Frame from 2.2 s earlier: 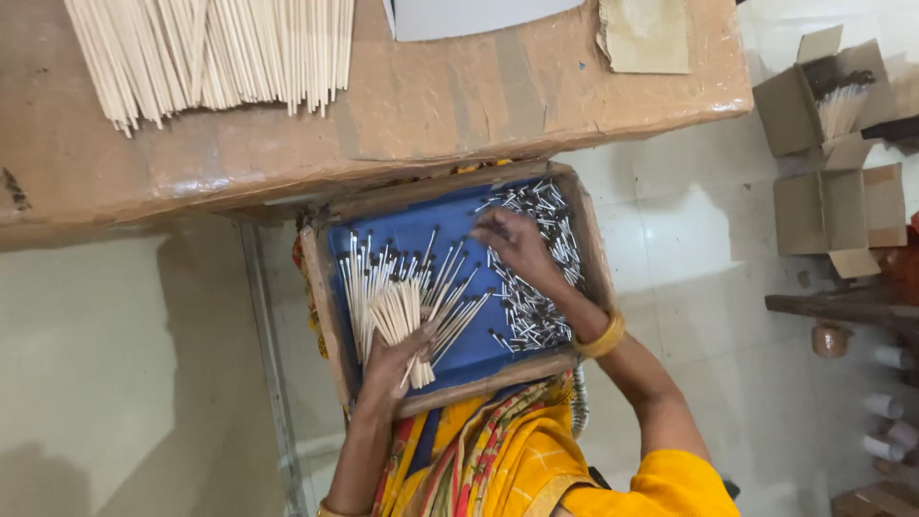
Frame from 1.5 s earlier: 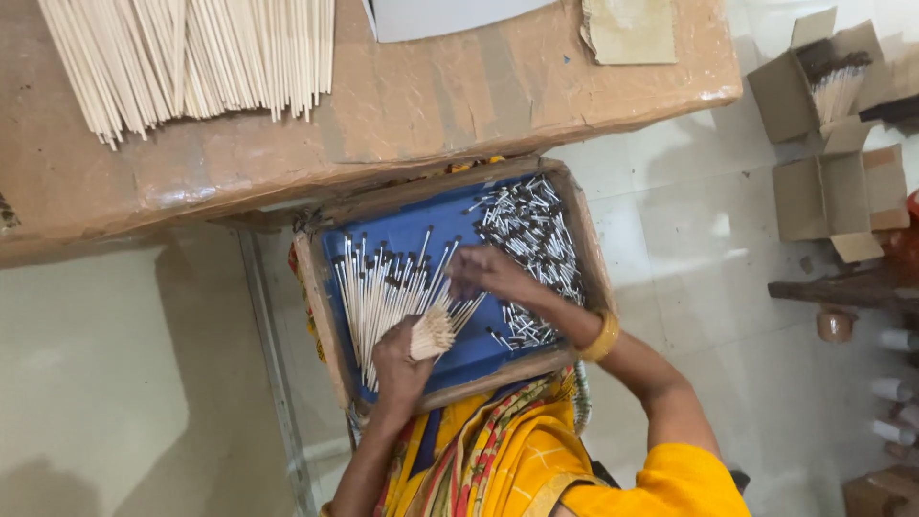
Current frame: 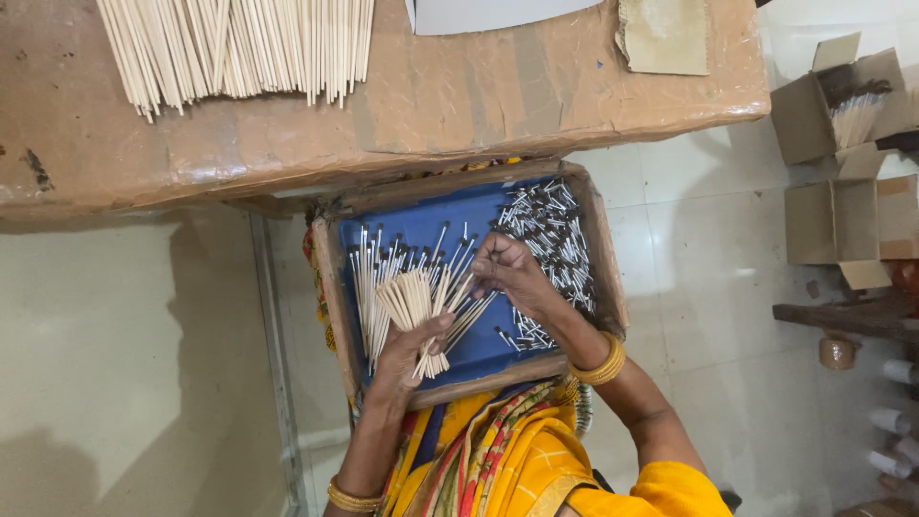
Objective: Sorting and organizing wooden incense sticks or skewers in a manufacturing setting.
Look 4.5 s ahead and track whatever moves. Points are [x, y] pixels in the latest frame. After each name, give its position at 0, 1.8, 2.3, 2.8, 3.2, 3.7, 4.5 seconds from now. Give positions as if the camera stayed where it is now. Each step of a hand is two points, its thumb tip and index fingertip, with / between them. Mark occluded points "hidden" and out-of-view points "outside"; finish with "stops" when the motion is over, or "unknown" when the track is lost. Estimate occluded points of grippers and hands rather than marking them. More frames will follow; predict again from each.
bundle of plain wooden sticks: [415, 317] hidden hidden [412, 336] [394, 320] [400, 318] [420, 334]
right hand: [480, 258]/[481, 261] [506, 285]/[493, 285] [488, 288]/[481, 293] [498, 253]/[503, 250] [492, 218]/[493, 213] [465, 243]/[469, 241] [467, 279]/[471, 273]

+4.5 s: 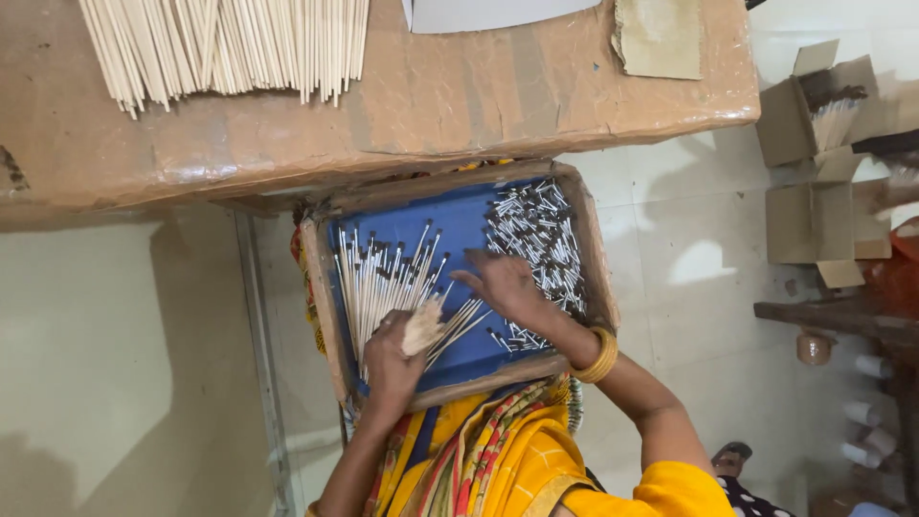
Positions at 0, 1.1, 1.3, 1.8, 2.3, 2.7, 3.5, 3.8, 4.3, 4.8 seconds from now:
bundle of plain wooden sticks: [419, 330] [434, 319] [425, 325] [390, 318] [417, 311] [429, 317] [417, 315] [438, 315] [412, 315] [398, 319]
left hand: [426, 334]/[424, 316] [449, 319]/[445, 303] [431, 329]/[428, 312] [418, 319]/[417, 312] [445, 311]/[449, 300] [430, 320]/[424, 300] [445, 311]/[447, 306] [450, 320]/[449, 304] [444, 314]/[446, 306] [421, 327]/[419, 313]
right hand: [466, 275]/[470, 269] [468, 262]/[472, 269] [479, 248]/[476, 249] [497, 211]/[492, 206] [484, 247]/[483, 254] [474, 261]/[471, 255] [486, 256]/[487, 260] [477, 268]/[480, 272] [471, 265]/[474, 267] [496, 234]/[489, 223]

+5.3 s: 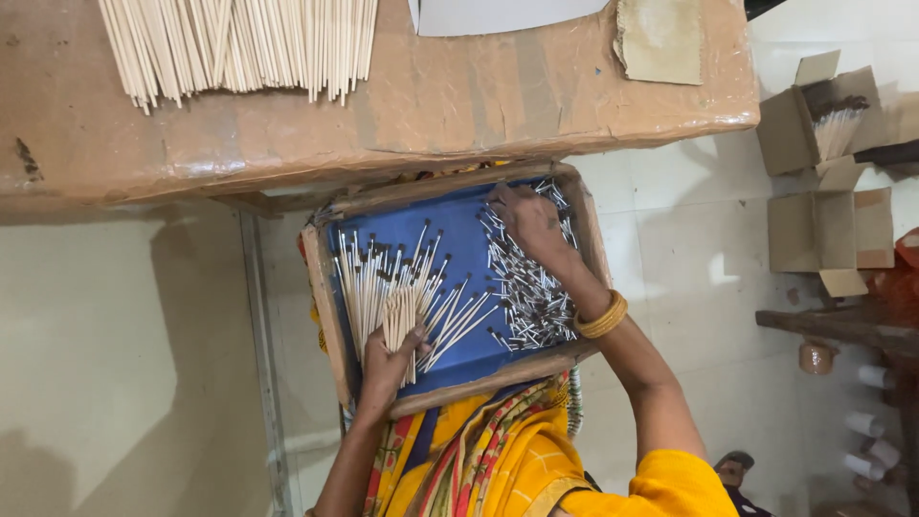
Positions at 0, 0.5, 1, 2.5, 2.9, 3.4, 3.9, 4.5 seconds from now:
bundle of plain wooden sticks: [401, 325] [400, 325] [422, 317] [411, 322] [417, 315] [419, 317] [460, 325] [408, 329]
left hand: [419, 328]/[423, 320] [421, 329]/[422, 325] [443, 317]/[450, 307] [436, 320]/[434, 313] [452, 319]/[450, 311] [453, 317]/[453, 310] [447, 338]/[448, 311] [419, 338]/[416, 326]
right hand: [496, 209]/[494, 201] [487, 225]/[483, 215] [484, 255]/[485, 259] [478, 249]/[477, 249] [478, 265]/[483, 265] [475, 267]/[480, 267] [508, 266]/[511, 257] [489, 255]/[483, 244]

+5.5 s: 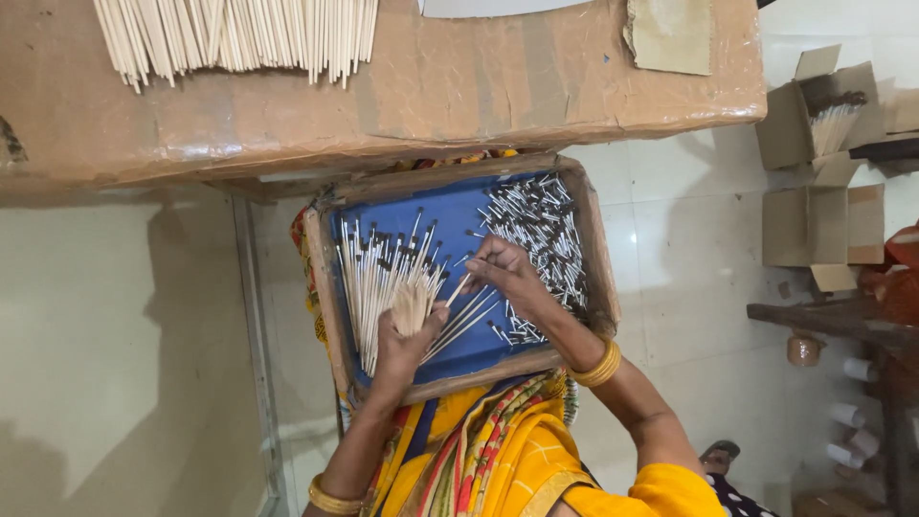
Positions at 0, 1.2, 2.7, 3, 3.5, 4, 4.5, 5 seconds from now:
bundle of plain wooden sticks: [409, 312] [407, 310] [412, 314] [425, 314] [391, 326] [415, 307] [446, 324] [404, 316]
left hand: [444, 315]/[439, 304] [433, 310]/[439, 295] [437, 317]/[441, 306] [446, 321]/[444, 311] [412, 329]/[414, 329] [443, 307]/[447, 297] [437, 332]/[440, 304] [427, 320]/[430, 308]
right hand: [473, 260]/[475, 265] [481, 254]/[481, 254] [479, 254]/[479, 259] [471, 265]/[475, 270] [481, 226]/[483, 210] [482, 248]/[481, 251] [465, 264]/[467, 267] [470, 241]/[471, 234]

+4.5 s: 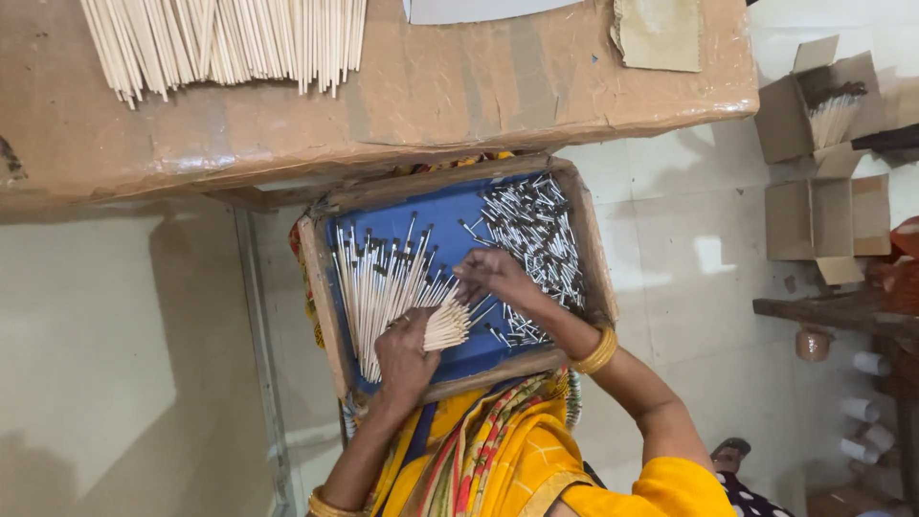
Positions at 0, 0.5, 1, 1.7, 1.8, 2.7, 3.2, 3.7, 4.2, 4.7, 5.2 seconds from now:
bundle of plain wooden sticks: [442, 327] [400, 321] [410, 320] [383, 325] [389, 324] [408, 328] [396, 319] [415, 306] [443, 312] [390, 324] [407, 315]
left hand: [433, 335]/[435, 307] [423, 324]/[425, 311] [437, 317]/[439, 307] [406, 328]/[412, 319] [413, 323]/[418, 309] [415, 335]/[409, 316] [416, 324]/[422, 313] [440, 307]/[448, 295] [444, 317]/[443, 296] [411, 328]/[416, 318] [434, 311]/[439, 298]
right hand: [460, 266]/[462, 269] [464, 243]/[464, 236] [466, 265]/[470, 267] [467, 232]/[463, 218] [456, 237]/[456, 228] [483, 263]/[482, 254] [487, 229]/[485, 221] [484, 249]/[483, 253] [470, 255]/[471, 263] [468, 262]/[461, 252] [469, 252]/[472, 251]

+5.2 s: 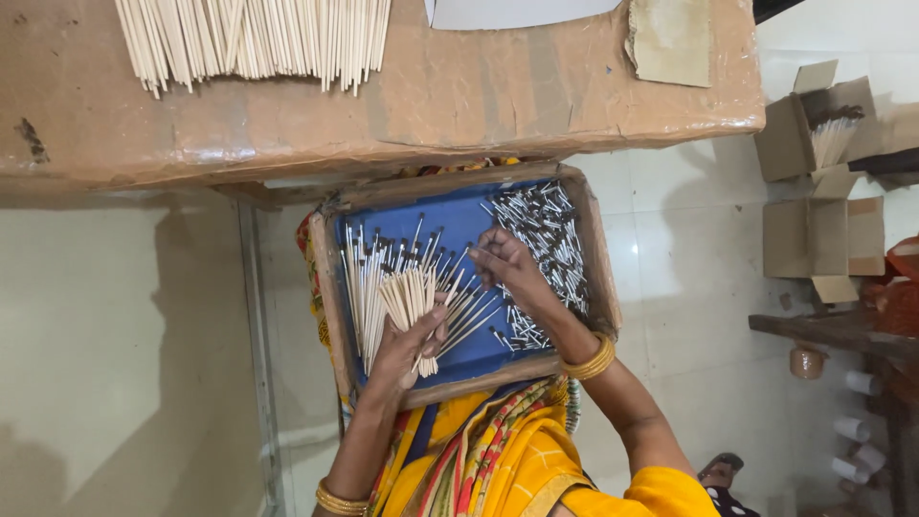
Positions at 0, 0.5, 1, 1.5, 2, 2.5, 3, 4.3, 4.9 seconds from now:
bundle of plain wooden sticks: [414, 313] [420, 313] [433, 317] [397, 327] [411, 310] [422, 323] [400, 317] [418, 313] [397, 325]
left hand: [441, 309]/[445, 297] [445, 312]/[449, 302] [449, 320]/[448, 305] [414, 335]/[418, 324] [438, 311]/[443, 303] [423, 329]/[421, 316] [419, 321]/[422, 319] [445, 321]/[444, 307] [414, 332]/[418, 323]
right hand: [476, 252]/[479, 252] [484, 256]/[481, 262] [470, 268]/[471, 275] [481, 218]/[478, 208] [472, 252]/[471, 258] [484, 238]/[481, 240] [484, 212]/[491, 205] [472, 267]/[474, 272] [464, 229]/[463, 218]

